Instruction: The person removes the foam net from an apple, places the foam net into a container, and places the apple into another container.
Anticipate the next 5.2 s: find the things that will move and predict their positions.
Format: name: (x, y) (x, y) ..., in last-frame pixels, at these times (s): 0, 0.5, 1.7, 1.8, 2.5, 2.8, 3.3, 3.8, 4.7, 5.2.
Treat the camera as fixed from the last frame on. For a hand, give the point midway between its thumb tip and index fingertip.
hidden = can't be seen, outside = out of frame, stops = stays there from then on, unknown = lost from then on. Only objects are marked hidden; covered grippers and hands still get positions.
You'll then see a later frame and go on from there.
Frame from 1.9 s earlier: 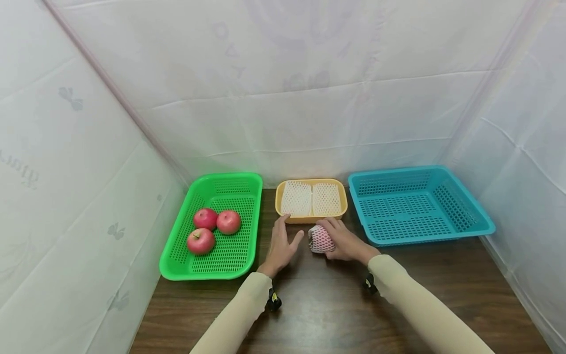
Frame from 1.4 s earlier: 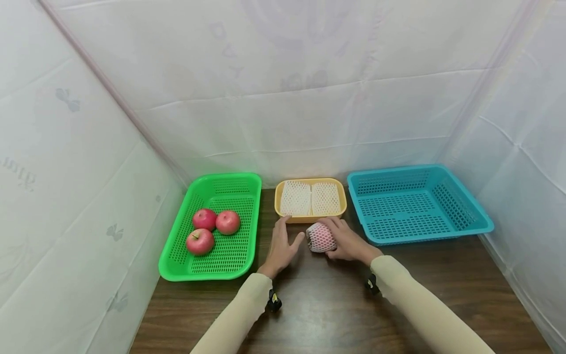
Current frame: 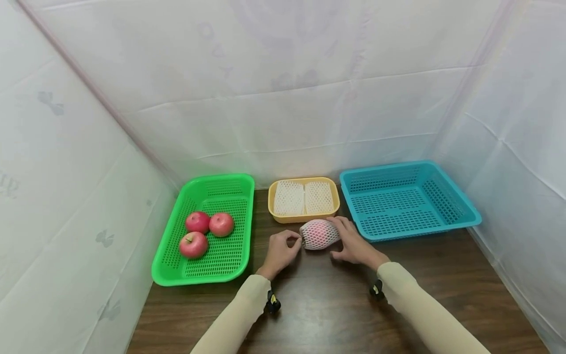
red apple: (319, 234) (319, 234) (318, 234) (318, 234) (313, 234) (310, 235) (307, 236) (303, 236) (293, 238) (292, 239)
left hand: (294, 239) (300, 235) (311, 234) (310, 234) (304, 236) (302, 237) (301, 237) (299, 237) (288, 237) (287, 238)
right hand: (321, 236) (324, 236) (325, 237) (325, 237) (322, 236) (319, 236) (317, 237) (317, 236) (317, 229) (320, 220)

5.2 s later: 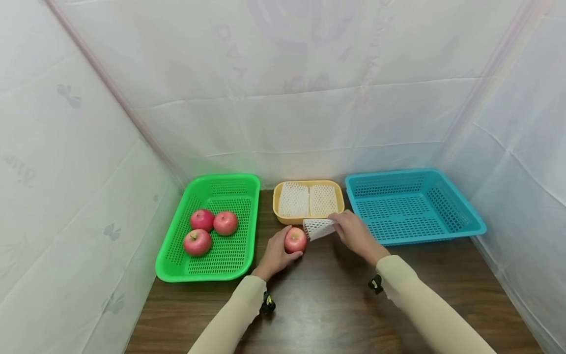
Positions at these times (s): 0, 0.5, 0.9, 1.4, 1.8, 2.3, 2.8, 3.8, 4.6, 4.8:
white foam net: (319, 228) (323, 219) (321, 214) (318, 197) (319, 191) (318, 189) (319, 192) (321, 195) stops
right hand: (324, 222) (323, 213) (321, 212) (319, 197) (319, 191) (317, 190) (317, 193) (315, 200) (303, 205) (303, 205)

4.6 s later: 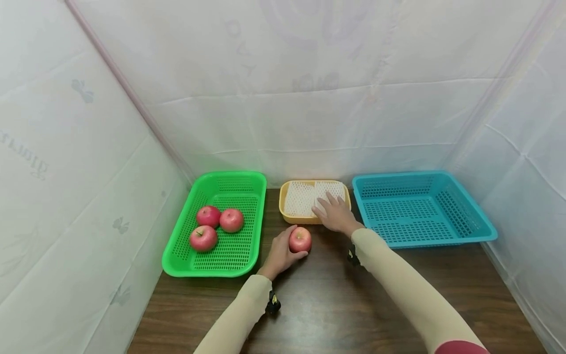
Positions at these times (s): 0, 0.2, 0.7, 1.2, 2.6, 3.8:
red apple: (300, 240) (300, 240) (300, 239) (301, 238) (290, 220) (254, 209)
left hand: (295, 239) (295, 239) (295, 242) (297, 241) (285, 220) (249, 210)
right hand: (309, 204) (309, 205) (310, 206) (309, 206) (296, 220) (270, 220)

